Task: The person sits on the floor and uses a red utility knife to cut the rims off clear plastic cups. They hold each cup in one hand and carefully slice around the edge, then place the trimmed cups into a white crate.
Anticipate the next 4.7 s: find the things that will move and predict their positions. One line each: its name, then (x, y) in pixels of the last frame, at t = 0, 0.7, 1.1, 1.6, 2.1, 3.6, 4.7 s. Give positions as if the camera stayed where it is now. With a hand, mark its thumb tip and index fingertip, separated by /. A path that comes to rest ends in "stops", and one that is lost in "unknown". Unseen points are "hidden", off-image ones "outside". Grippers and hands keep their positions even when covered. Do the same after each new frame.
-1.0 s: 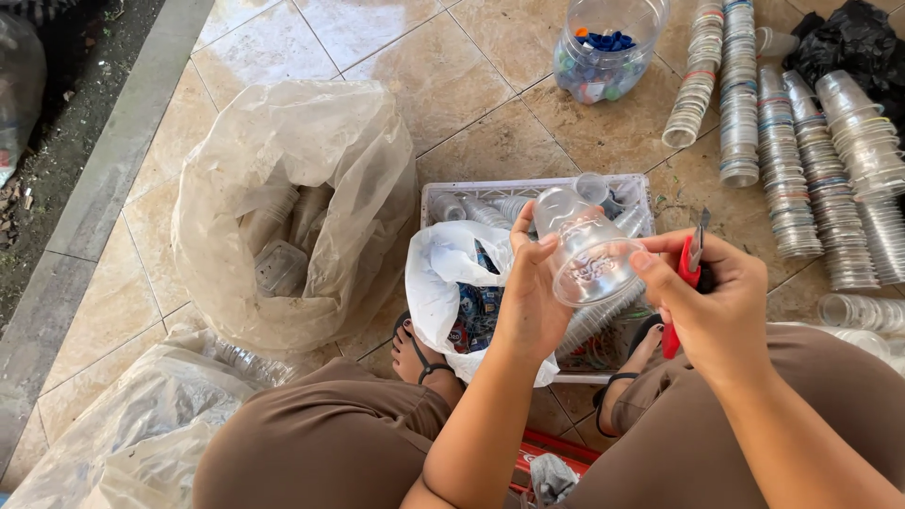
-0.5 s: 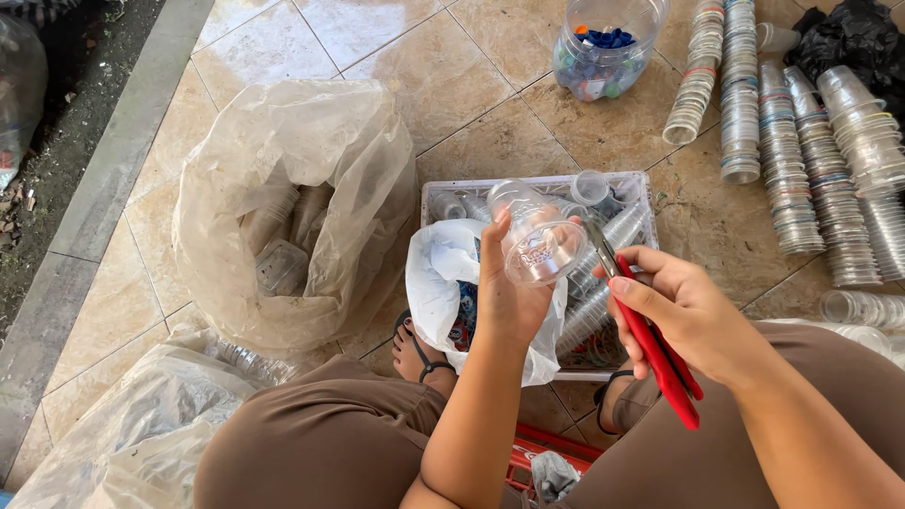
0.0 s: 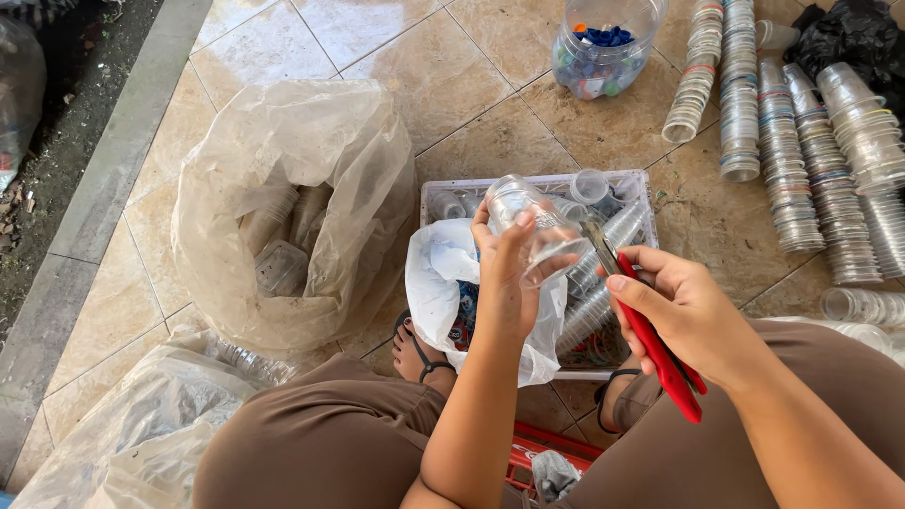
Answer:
red utility knife: (646, 325) (648, 337) (657, 342) (653, 343) (651, 342) (645, 345) (631, 332)
left hand: (523, 221)/(492, 197) (527, 225)/(483, 187) (550, 223)/(503, 185) (540, 221)/(488, 180) (546, 226)/(490, 178) (529, 219)/(476, 176) (536, 233)/(496, 180)
right hand: (615, 284)/(600, 270) (616, 289)/(596, 289) (621, 287)/(600, 282) (618, 294)/(600, 289) (618, 294)/(600, 284) (610, 299)/(593, 290) (609, 301)/(598, 300)

